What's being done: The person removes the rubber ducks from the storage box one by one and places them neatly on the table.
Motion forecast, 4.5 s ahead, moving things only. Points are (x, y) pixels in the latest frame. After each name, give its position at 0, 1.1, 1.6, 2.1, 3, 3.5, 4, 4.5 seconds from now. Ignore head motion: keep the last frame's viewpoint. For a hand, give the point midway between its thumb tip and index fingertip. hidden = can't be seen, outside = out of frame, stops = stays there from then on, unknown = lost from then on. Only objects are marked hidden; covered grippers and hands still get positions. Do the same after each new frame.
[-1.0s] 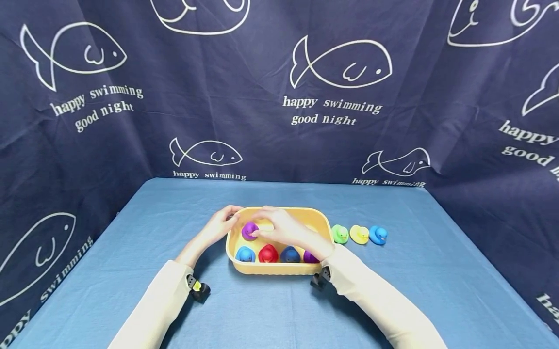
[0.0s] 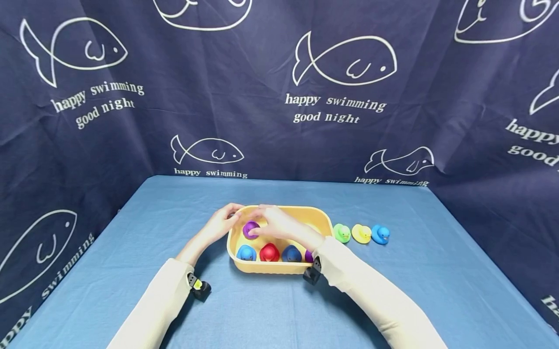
purple rubber duck: (252, 231) (253, 232) (256, 231) (256, 232) (262, 230) (264, 230) (271, 231) (281, 230)
right hand: (252, 227) (258, 232) (260, 234) (260, 235) (264, 232) (266, 229) (272, 230) (282, 229)

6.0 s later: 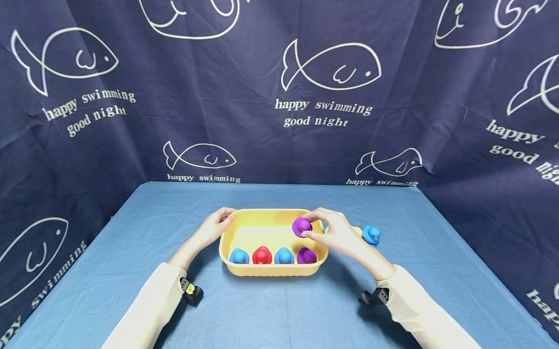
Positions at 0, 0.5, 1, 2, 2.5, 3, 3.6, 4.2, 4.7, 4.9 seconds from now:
purple rubber duck: (302, 227) (314, 225) (322, 227) (336, 229) (345, 231) (352, 232) (361, 232) (370, 229) (376, 230) (378, 229)
right hand: (307, 228) (320, 226) (328, 227) (344, 228) (354, 229) (361, 231) (370, 231) (378, 229) (385, 228) (387, 229)

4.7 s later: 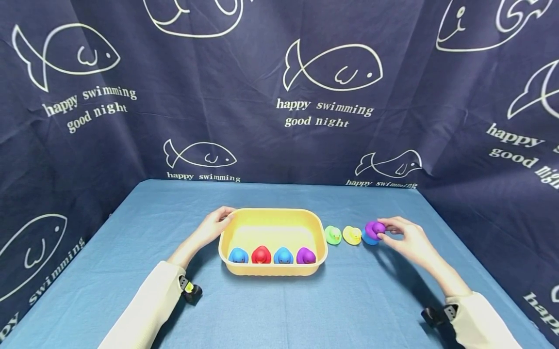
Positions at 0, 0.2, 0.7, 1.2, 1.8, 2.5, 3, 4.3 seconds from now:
purple rubber duck: (376, 231) (378, 230) (383, 230) (388, 231) (391, 235) stops
right hand: (384, 229) (386, 230) (392, 230) (399, 230) (401, 233) (401, 237) (399, 235) (364, 233)

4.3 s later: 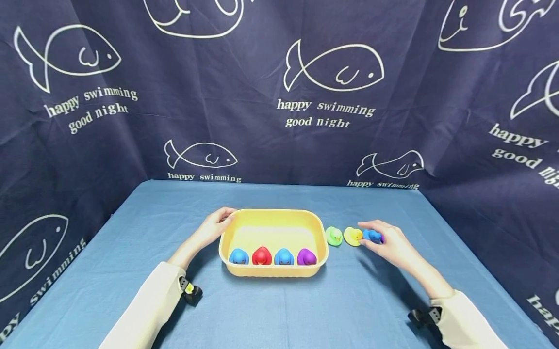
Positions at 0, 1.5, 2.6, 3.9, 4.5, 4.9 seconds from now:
purple rubber duck: (307, 257) (307, 257) (307, 257) (302, 255) (300, 251) (302, 246)
right hand: (365, 234) (316, 242) (308, 257) (307, 257) (305, 253) (305, 248)

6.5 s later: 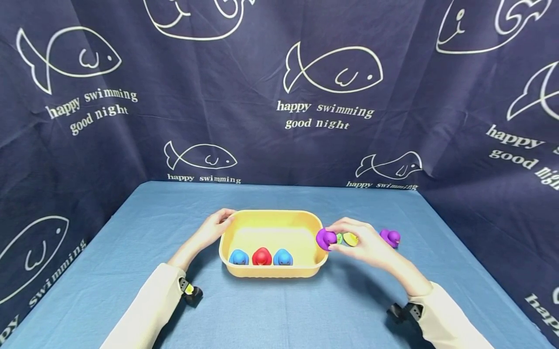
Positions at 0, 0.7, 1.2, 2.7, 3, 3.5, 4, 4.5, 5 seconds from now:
purple rubber duck: (327, 238) (340, 246) (339, 254) (342, 258) stops
right hand: (334, 242) (346, 247) (344, 255) (348, 260) (348, 255) (344, 245) (327, 243) (307, 248) (293, 252)

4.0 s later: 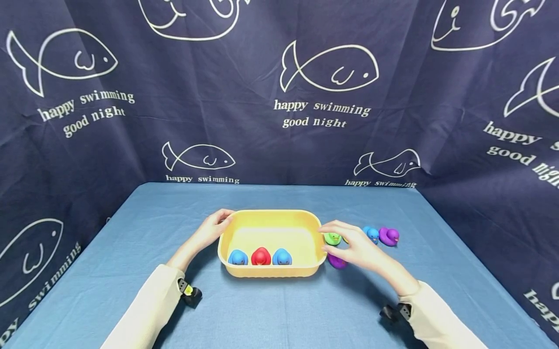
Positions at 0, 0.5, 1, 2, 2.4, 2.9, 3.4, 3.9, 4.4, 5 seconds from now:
blue rubber duck: (282, 257) (282, 257) (282, 257) (281, 256) (281, 255) (281, 256) (281, 255) (282, 251) (287, 246) (300, 244)
right hand: (325, 242) (305, 248) (291, 252) (284, 257) (283, 258) (284, 258) (285, 258) (286, 254) (292, 249) (305, 246)

